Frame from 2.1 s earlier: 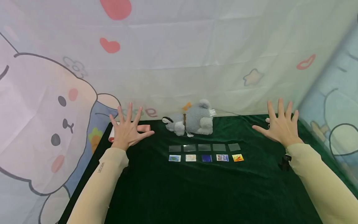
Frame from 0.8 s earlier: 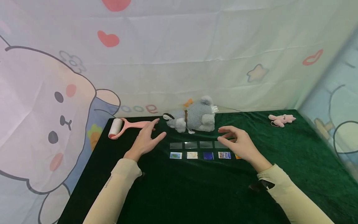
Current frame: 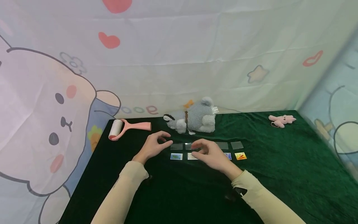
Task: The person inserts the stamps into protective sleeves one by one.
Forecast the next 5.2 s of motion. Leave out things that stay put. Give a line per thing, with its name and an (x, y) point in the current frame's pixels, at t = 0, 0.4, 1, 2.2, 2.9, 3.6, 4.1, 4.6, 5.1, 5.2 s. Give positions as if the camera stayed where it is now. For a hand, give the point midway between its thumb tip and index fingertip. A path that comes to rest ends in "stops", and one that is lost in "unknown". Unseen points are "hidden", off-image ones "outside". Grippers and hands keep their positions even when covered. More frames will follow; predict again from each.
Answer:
light blue picture stamp: (176, 156) (176, 156) (176, 156) (177, 156) (177, 156) (185, 155) (192, 153) (199, 147) stops
right hand: (190, 147) (182, 150) (177, 150) (176, 151) (177, 153) (185, 151) (192, 148) (199, 142) stops

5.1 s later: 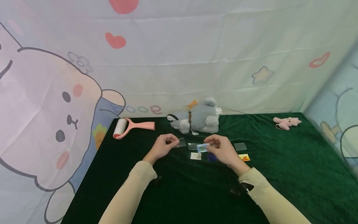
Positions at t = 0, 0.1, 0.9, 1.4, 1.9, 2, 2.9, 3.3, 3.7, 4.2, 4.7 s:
light blue picture stamp: (203, 148) (202, 148) (198, 145) (197, 145) (197, 145) stops
clear plastic sleeve: (180, 142) (181, 143) (187, 145) (188, 146) stops
left hand: (178, 140) (178, 140) (182, 143) (183, 144) (184, 144) (184, 144) (185, 144) (185, 143) (186, 144) (187, 143) (189, 145)

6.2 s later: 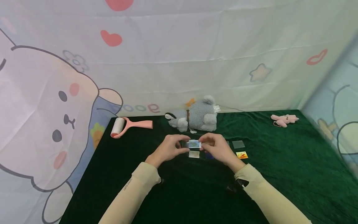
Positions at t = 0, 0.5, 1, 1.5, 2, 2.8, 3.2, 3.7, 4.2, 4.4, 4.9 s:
light blue picture stamp: (194, 144) (194, 144) (192, 145) (192, 145) (192, 148) (188, 144) (183, 144) (181, 147) (181, 150) stops
clear plastic sleeve: (192, 144) (192, 144) (191, 145) (191, 145) (191, 148) (188, 144) (183, 144) (181, 147) (181, 150) stops
left hand: (188, 142) (188, 142) (190, 144) (192, 144) (189, 144) (184, 140) (180, 139) (178, 144) (177, 147) (178, 148) (177, 145)

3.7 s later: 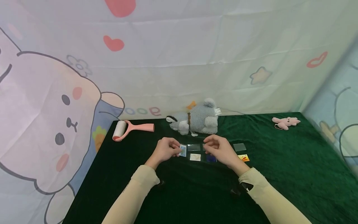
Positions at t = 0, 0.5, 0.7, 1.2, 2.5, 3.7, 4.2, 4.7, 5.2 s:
left hand: (180, 146) (179, 150) (179, 150) (178, 147) (187, 140) stops
right hand: (201, 142) (201, 142) (201, 142) (201, 142) (195, 151) (195, 152) (194, 153) (194, 155) (196, 152)

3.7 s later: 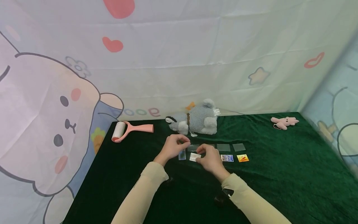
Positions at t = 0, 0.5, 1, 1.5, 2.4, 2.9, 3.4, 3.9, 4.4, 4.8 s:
cream white stamp: (195, 157) (194, 159) (194, 160) (197, 158) (207, 152) (208, 152) (208, 153) (209, 151) (209, 149) (208, 148)
right hand: (194, 152) (194, 154) (194, 156) (196, 153) (206, 147) (207, 148) (206, 147) (207, 146) stops

